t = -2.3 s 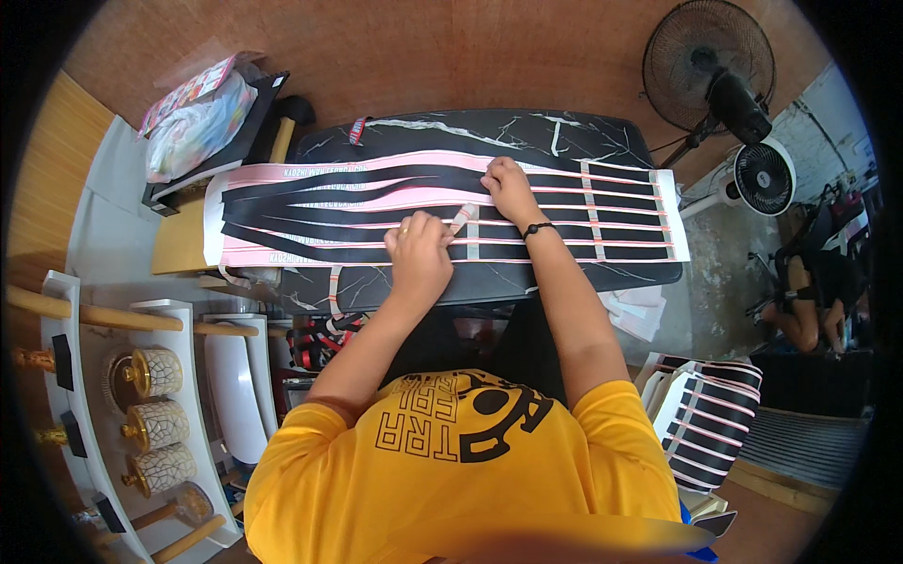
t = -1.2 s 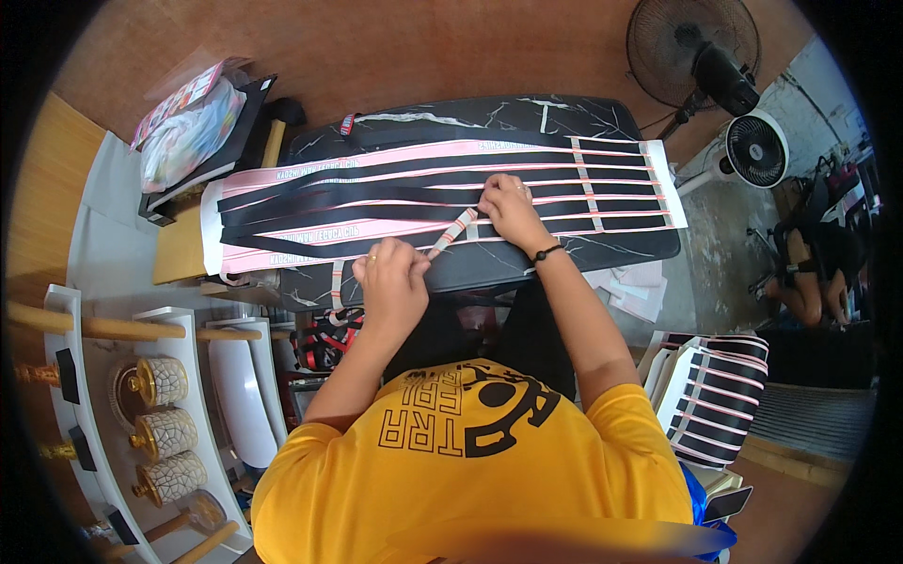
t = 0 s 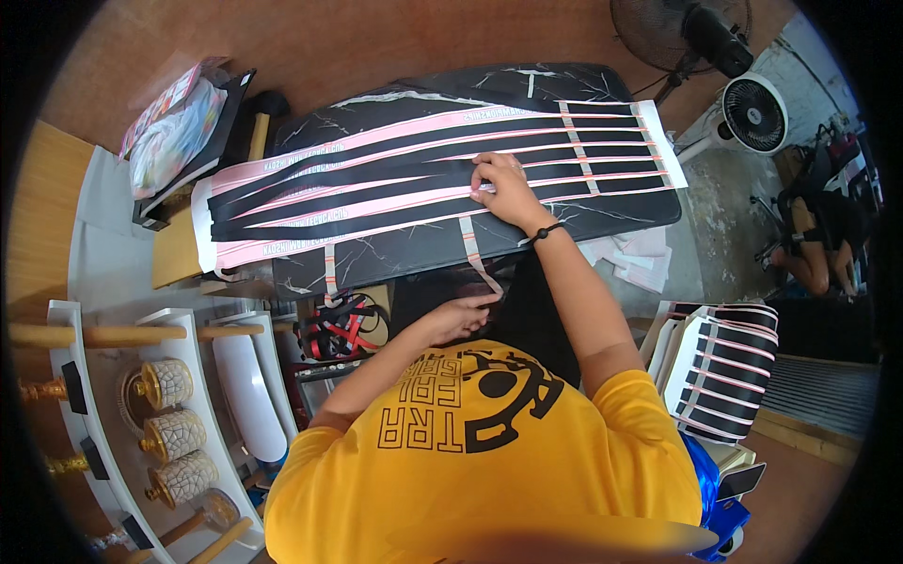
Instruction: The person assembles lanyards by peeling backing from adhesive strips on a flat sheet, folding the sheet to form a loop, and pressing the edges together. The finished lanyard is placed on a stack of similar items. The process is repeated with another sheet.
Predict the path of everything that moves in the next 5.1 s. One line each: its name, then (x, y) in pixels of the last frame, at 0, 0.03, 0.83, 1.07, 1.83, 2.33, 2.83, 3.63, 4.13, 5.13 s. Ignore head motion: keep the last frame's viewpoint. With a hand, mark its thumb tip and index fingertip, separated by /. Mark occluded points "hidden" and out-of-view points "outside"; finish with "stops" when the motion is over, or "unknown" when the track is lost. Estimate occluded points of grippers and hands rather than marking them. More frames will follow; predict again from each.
striped adhesive tape strip: (471, 254) (473, 247) (448, 240) stops
striped adhesive tape strip: (580, 148) (580, 148) (580, 148) (580, 148) (580, 148) (580, 148) (580, 148) (561, 146) (560, 151) (569, 146)
black and red lanyard strap: (444, 93) (444, 93) (444, 93) (444, 93) (398, 80) (380, 135) (463, 109) (398, 133) (398, 136) (425, 113)
left hand: (479, 307)/(485, 304) (486, 299)/(493, 300) (421, 194)/(404, 162) (399, 186)/(387, 148) (368, 96)/(397, 80) (206, 199)/(214, 172) (445, 128)/(452, 99) (541, 112)/(543, 99) (537, 109)/(544, 91) (528, 99)/(533, 91)
right hand: (474, 193)/(477, 183) (474, 191)/(477, 181) (560, 123)/(561, 116) (554, 124)/(558, 116) (556, 128)/(562, 113) (554, 127)/(560, 113) (543, 122)/(552, 111) (542, 122)/(551, 110) (539, 119)/(551, 114) (541, 137)/(556, 92)

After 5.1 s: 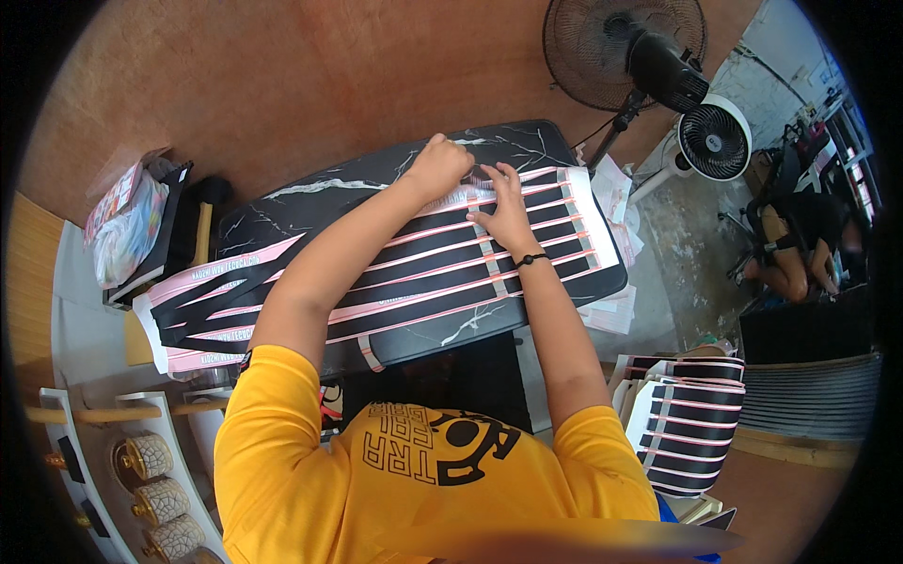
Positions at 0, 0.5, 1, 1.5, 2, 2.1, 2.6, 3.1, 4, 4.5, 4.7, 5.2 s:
striped adhesive tape strip: (485, 245) (487, 247) (488, 250) (488, 250) (488, 255) (487, 252) (491, 285) (489, 318) (447, 353) (230, 416) (277, 480) hidden
left hand: (457, 177)/(461, 168) (463, 192)/(475, 189) (458, 213)/(460, 202) (451, 248)/(449, 244) (454, 274)/(455, 271) (448, 283)/(449, 281) (446, 327)/(448, 325) (446, 369)/(447, 367) (441, 387)/(444, 377) (238, 454)/(237, 458) (285, 509)/(285, 516) (373, 553)/(376, 556)
right hand: (471, 218)/(484, 168) (489, 204)/(496, 172) (488, 204)/(486, 192) (485, 195)/(485, 193) (486, 210)/(490, 208) (488, 207)/(489, 205) (500, 222)/(500, 223) (510, 236)/(511, 232) (514, 257)/(520, 255) (532, 247)/(535, 243) (537, 238)/(541, 233) (544, 229)/(545, 216)

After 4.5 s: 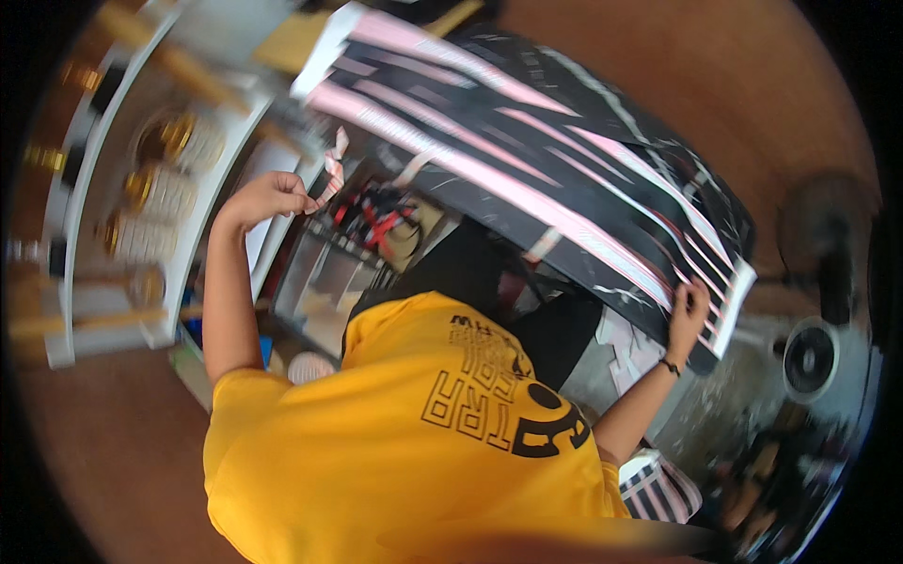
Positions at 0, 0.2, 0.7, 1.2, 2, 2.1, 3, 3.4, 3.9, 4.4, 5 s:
striped adhesive tape strip: (334, 169) (290, 261) hidden hidden hidden hidden hidden hidden hidden hidden hidden
striped adhesive tape strip: (732, 307) (732, 307) (732, 307) (732, 307) (732, 307) (734, 268) stops
black and red lanyard strap: (586, 123) (586, 123) (586, 123) (586, 123) (586, 123) (586, 123) (589, 142) (593, 144) (591, 140) (576, 156) (561, 155)
left hand: (307, 208)/(300, 210) (274, 291)/(268, 296) (293, 386)/(294, 390) (288, 398)/(287, 403) (646, 241)/(663, 225) (666, 255)/(682, 244) (726, 260)/(725, 258) (724, 260)/(722, 257) (734, 258)/(736, 249) (723, 246)/(724, 244) (735, 214)/(732, 212)
right hand: (682, 288)/(684, 288) (688, 287)/(691, 286) (695, 285)/(701, 278) (696, 286)/(702, 278) (721, 282)/(726, 283) (725, 275)/(729, 278) (721, 260)/(722, 270) (721, 264)/(722, 269) (721, 266)/(722, 269) (711, 264)/(728, 266) (710, 265)/(727, 264)

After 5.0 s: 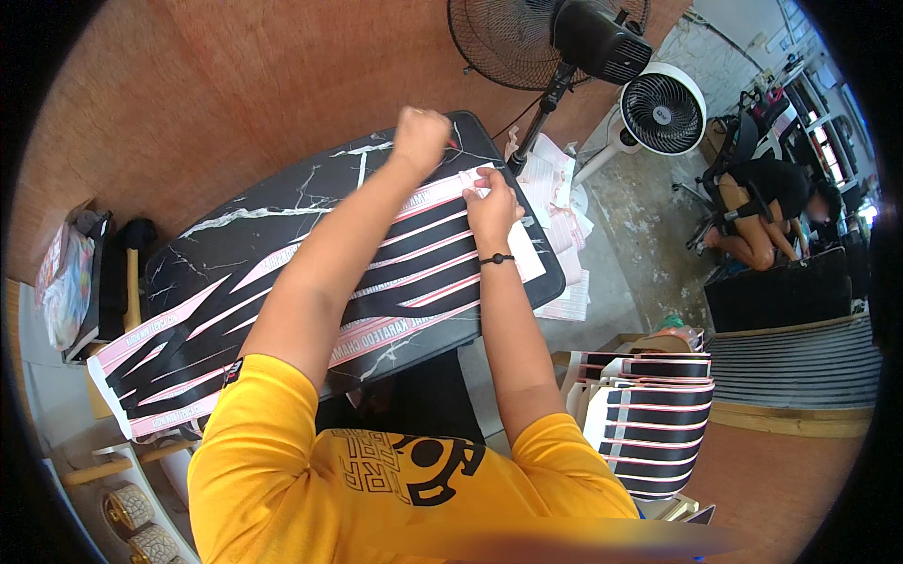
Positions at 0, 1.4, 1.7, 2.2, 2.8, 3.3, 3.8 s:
striped adhesive tape strip: (470, 183) (472, 187) (476, 191) (483, 191) (494, 187) (496, 185) (505, 228)
left hand: (435, 131)/(432, 132) (462, 180)/(468, 164) (477, 188)/(476, 158) (485, 235)/(468, 194) stops
right hand: (466, 195)/(479, 174) (482, 190)/(484, 178) (477, 197)/(478, 184) (478, 187)/(482, 185) (478, 183)/(489, 184) (482, 180)/(488, 179) (508, 201)/(510, 199)

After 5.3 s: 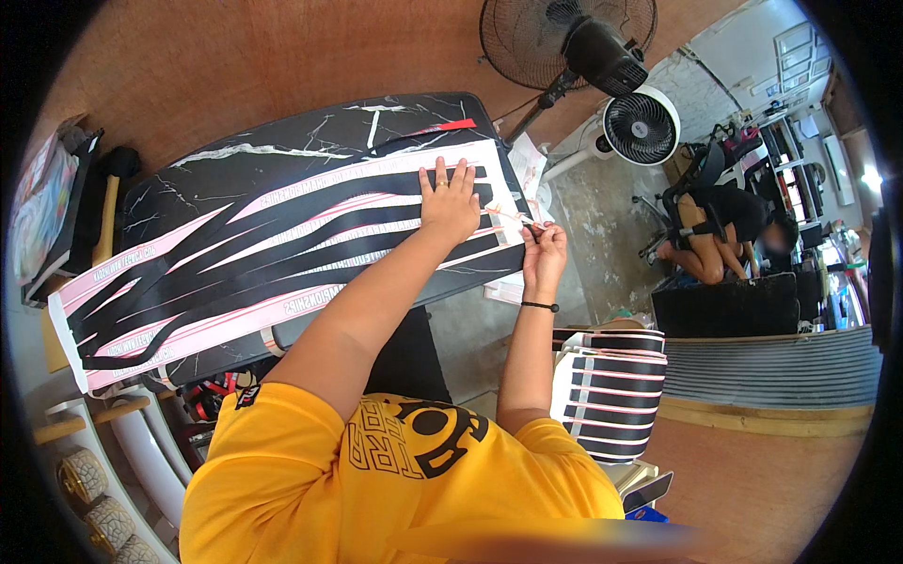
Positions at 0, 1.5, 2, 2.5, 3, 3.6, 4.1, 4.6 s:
striped adhesive tape strip: (501, 213) (562, 266) (597, 214) (633, 243) (449, 263) (403, 247) (297, 310) (291, 404)
black and red lanyard strap: (303, 282) (279, 329) (359, 323) (312, 178) (254, 326) stops
left hand: (475, 197)/(469, 167) (486, 203)/(486, 177) (464, 206)/(455, 217) (408, 151)/(403, 142) (448, 230)/(456, 228) (358, 273)/(357, 269) (290, 266)/(283, 259) (289, 415)/(291, 406)
right hand: (549, 226)/(548, 225) (621, 260)/(621, 255) (700, 220)/(699, 216) (697, 268)/(696, 257) (534, 218)/(527, 204) (453, 215)/(438, 204) (316, 337)/(308, 331) (277, 340)/(275, 331)

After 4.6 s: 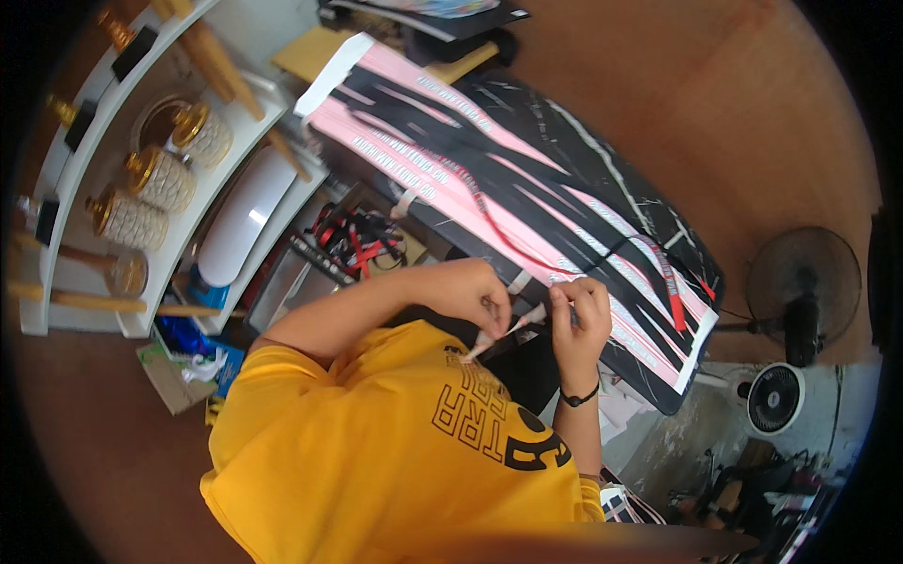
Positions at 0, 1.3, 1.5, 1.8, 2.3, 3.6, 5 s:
left hand: (493, 333)/(498, 330) (253, 402)/(253, 411) (250, 397)/(249, 404) (270, 349)/(269, 354) (363, 351)/(355, 343) (314, 347)/(326, 339) (333, 328)/(339, 331)
right hand: (562, 290)/(567, 284) (569, 302)/(572, 292) (568, 306)/(572, 298) (567, 307)/(569, 300) (577, 326)/(579, 320) (570, 325)/(572, 317) (399, 335)/(404, 327)

